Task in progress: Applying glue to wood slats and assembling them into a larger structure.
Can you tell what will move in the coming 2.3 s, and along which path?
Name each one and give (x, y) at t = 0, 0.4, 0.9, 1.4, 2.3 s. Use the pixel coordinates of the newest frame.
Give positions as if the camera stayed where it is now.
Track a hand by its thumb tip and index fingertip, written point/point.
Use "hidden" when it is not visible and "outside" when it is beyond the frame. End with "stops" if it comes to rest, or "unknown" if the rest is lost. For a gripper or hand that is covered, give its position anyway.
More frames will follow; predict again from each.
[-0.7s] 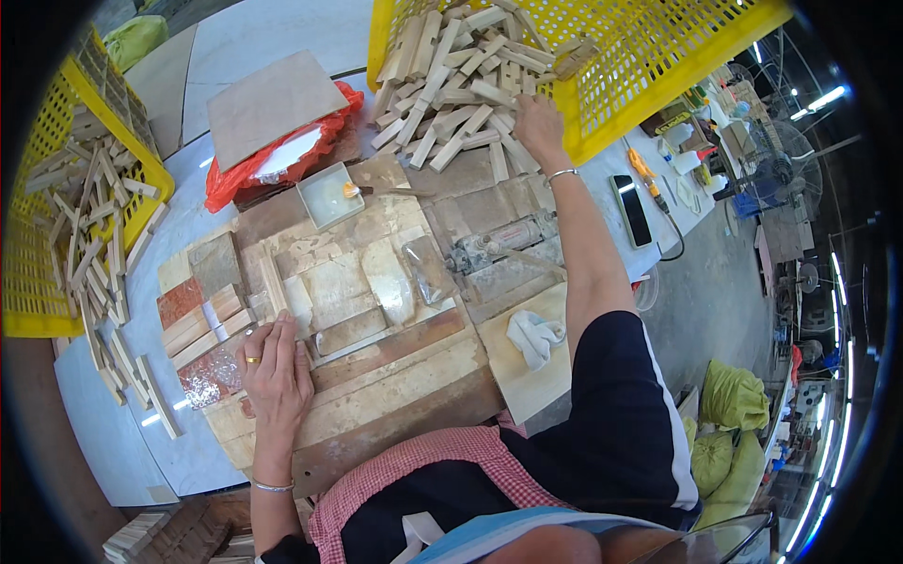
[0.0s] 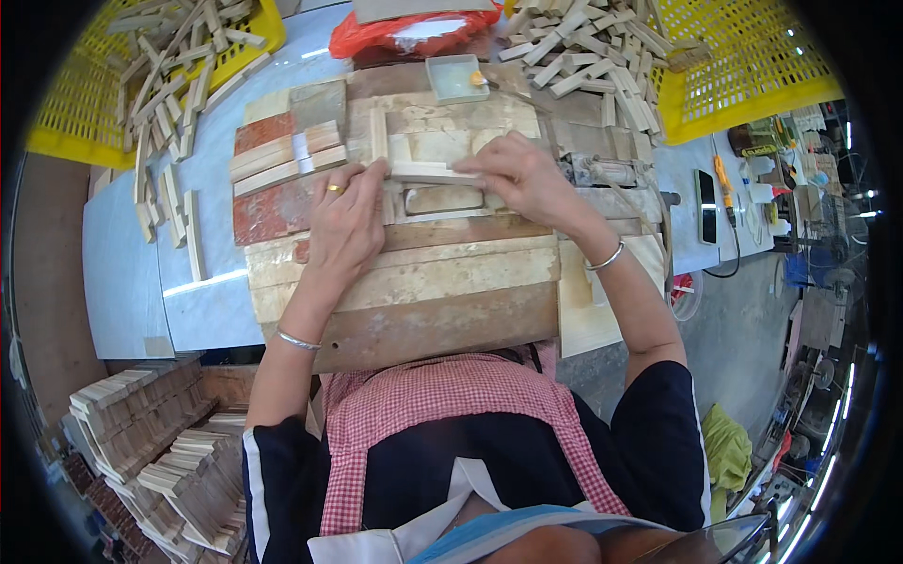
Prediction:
left hand: (373, 192)/(382, 161) (370, 201)/(378, 165) (373, 200)/(381, 164) (492, 246)/(462, 180) (489, 250)/(481, 180)
right hand: (487, 174)/(468, 156) (482, 186)/(460, 175) (480, 188)/(456, 180) (459, 147)/(438, 133) (460, 85)/(454, 50)

